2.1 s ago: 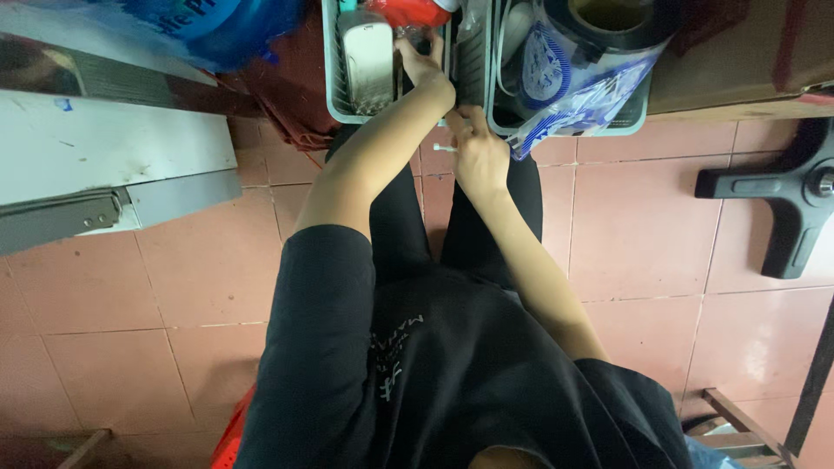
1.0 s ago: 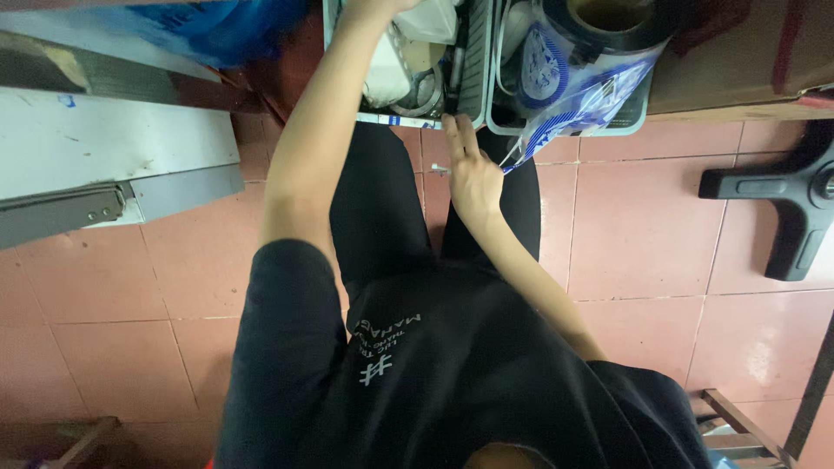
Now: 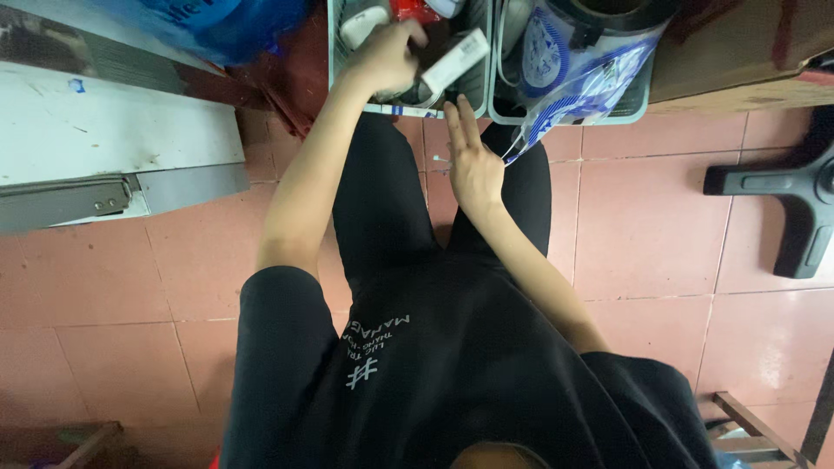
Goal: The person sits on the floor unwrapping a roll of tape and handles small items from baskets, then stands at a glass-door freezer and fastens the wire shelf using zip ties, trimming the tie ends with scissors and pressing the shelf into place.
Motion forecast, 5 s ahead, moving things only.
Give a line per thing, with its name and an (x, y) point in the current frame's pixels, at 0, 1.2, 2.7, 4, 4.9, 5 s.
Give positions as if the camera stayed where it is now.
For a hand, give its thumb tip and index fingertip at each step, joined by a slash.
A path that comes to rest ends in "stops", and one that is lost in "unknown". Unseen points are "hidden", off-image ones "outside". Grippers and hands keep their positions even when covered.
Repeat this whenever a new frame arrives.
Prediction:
white zip tie: (442, 159) (548, 219) hidden hidden hidden hidden
white rounded plastic case: (369, 33) (372, 59) (372, 59) hidden hidden hidden
left hand: (424, 66)/(420, 47) (336, 111)/(285, 124) (159, 278)/(184, 335) (217, 436)/(260, 420) outside outside
right hand: (454, 147)/(454, 104) (489, 185)/(502, 156) (677, 310)/(647, 304) outside unknown

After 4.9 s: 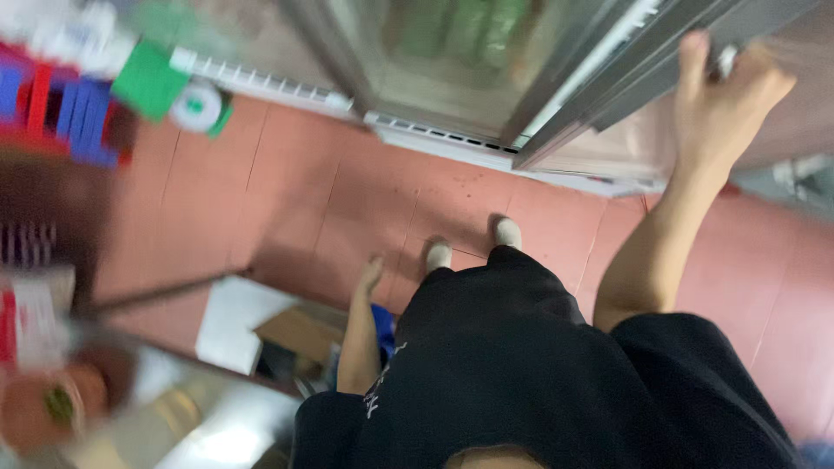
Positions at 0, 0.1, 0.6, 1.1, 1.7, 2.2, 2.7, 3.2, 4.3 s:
white zip tie: (725, 60) (732, 154) outside (643, 377) (611, 281) (647, 179) (642, 168) (650, 174) (756, 151)
glass freezer door: (665, 98) (680, 135) (737, 327) (793, 355) outside stops
left hand: (381, 246)/(381, 250) (379, 218)/(375, 219) (613, 201)/(620, 196) (731, 69)/(719, 68) (698, 122)/(679, 107) (606, 190)/(615, 198) (614, 176)/(614, 177) (594, 171)/(596, 167) (664, 180)/(653, 197)
right hand: (687, 54)/(726, 68) (701, 146)/(722, 166) outside outside (611, 273)/(605, 279) (667, 171)/(638, 183) (634, 167)/(624, 166) (644, 169)/(627, 170) (746, 139)/(745, 140)

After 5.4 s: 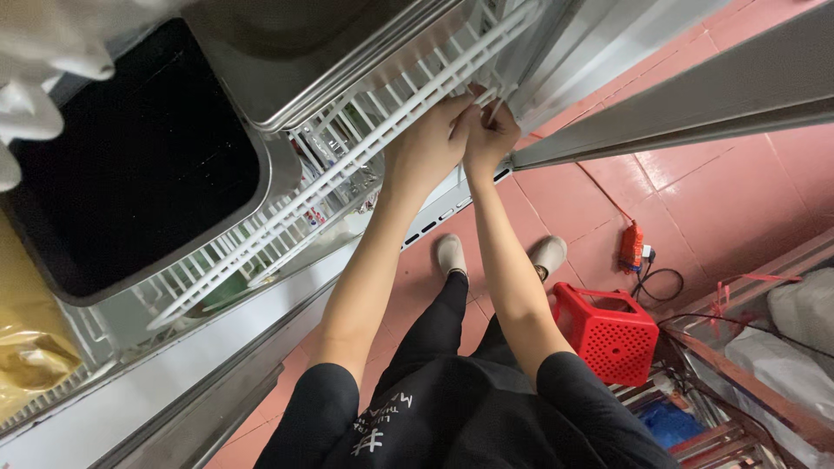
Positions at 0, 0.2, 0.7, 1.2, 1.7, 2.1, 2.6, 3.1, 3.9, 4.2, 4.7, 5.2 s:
white zip tie: (495, 109) (500, 105) (502, 104) (500, 98) (504, 99) (511, 96) (510, 99) (514, 100) (512, 102) (482, 146) (573, 185) (614, 231)
white wire shelf: (345, 169) (344, 170) (345, 167) (346, 164) (344, 161) (346, 162) (344, 157) (347, 158) (346, 154) (341, 153) (349, 152) (349, 152)
left hand: (473, 111)/(475, 92) (472, 113)/(474, 102) (465, 81)/(457, 75) (437, 74)/(428, 62) (441, 76)/(433, 61) (457, 72)/(450, 56) (457, 75)/(451, 57) (462, 73)/(457, 54) (467, 62)/(463, 39) (462, 60)/(459, 36) (443, 63)/(441, 37) (486, 184)/(495, 164)
right hand: (476, 102)/(477, 87) (477, 106)/(475, 93) (470, 98)/(473, 94) (464, 89)/(469, 86) (474, 79)/(478, 80) (465, 80)/(473, 76) (473, 75)/(475, 71) (465, 78)/(473, 82) (472, 75)/(472, 78) (470, 118)/(472, 124) (529, 133)/(539, 136) (566, 182)/(575, 182)

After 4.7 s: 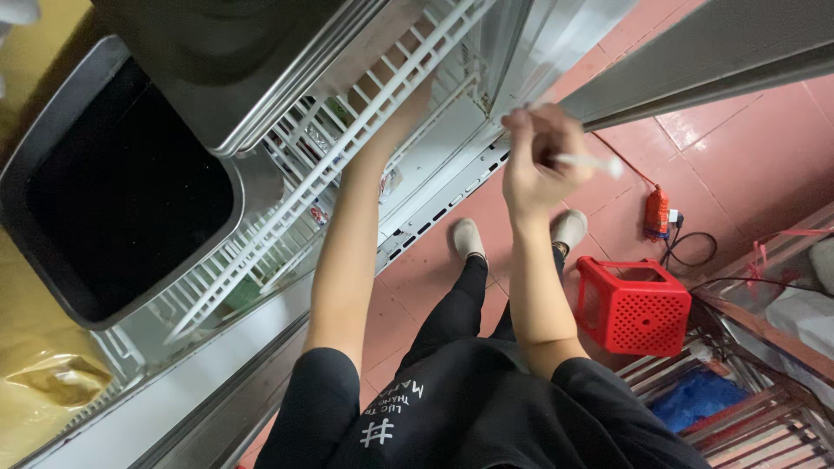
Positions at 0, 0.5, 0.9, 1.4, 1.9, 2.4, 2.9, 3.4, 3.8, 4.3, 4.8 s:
white zip tie: (573, 160) (619, 204) (532, 138) (628, 225) (622, 233) (535, 173) (488, 77) (499, 71) (492, 67) (496, 68) (508, 119)
white zip tie: hidden (507, 165) (448, 134) (553, 178) (541, 165) hidden hidden hidden hidden hidden hidden
left hand: (428, 48)/(424, 21) (484, 168)/(491, 147) (450, 134)/(451, 115) (474, 147)/(485, 129) (484, 126)/(494, 107) (445, 44)/(435, 36) (429, 31)/(413, 23) (445, 37)/(440, 17) (456, 39)/(450, 16) (425, 37)/(415, 13) (433, 35)/(423, 8)
right hand: (522, 111)/(533, 112) (564, 158)/(573, 157) (506, 114)/(516, 113) (632, 197)/(644, 184) (625, 201)/(621, 192) (516, 150)/(512, 143) (472, 54)/(459, 46) (460, 51)/(462, 17) (473, 63)/(470, 27) (483, 48)/(490, 25) (461, 34)/(464, 20)

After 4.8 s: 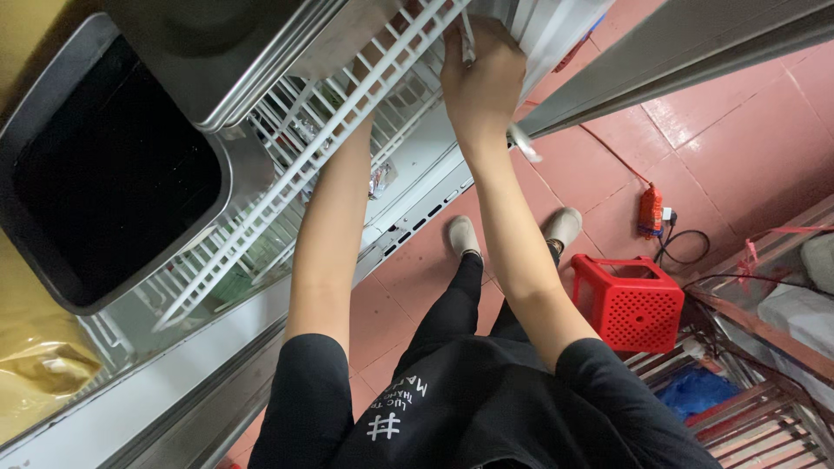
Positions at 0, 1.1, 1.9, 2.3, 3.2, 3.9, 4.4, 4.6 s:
white zip tie: (502, 111) (519, 110) (546, 114) (535, 113) (503, 78) (529, 126) (535, 119) (536, 116)
left hand: (427, 29)/(417, 1) (325, 42)/(347, 27) (419, 21)/(418, 9) (443, 13)/(439, 11) (447, 10)/(437, 8) (447, 12)/(443, 27) (443, 14)/(447, 25) (440, 16)/(443, 23)
right hand: (455, 24)/(457, 10) (496, 91)/(488, 90) (522, 100)/(512, 99) (508, 97)/(499, 97) (479, 67)/(476, 62) (452, 56)/(449, 21) (451, 62)/(456, 48) (450, 68)/(455, 54)

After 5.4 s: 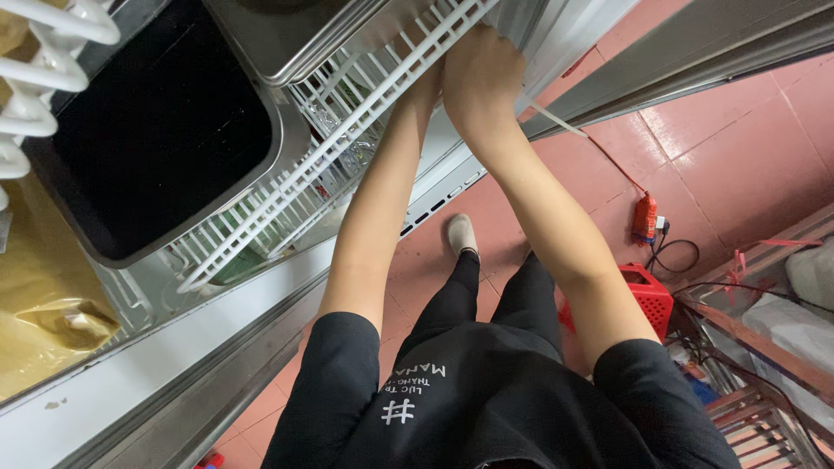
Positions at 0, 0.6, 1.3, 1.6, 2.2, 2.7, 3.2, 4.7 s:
white zip tie: (545, 113) (540, 114) (545, 104) (538, 111) (524, 122) (514, 130) (472, 103) (501, 64)
left hand: (462, 14)/(458, 17) (464, 13)/(458, 14) (467, 14)/(458, 14) (463, 11)/(453, 9) (463, 8)/outside (435, 11)/outside (451, 10)/outside (445, 3)/outside
right hand: (466, 53)/(467, 54) (466, 35)/(473, 36) (467, 23)/(471, 23) (473, 17)/(479, 13) (479, 11)/(485, 7) (501, 113)/(492, 113) (450, 78)/(441, 66) (465, 39)/(457, 30)

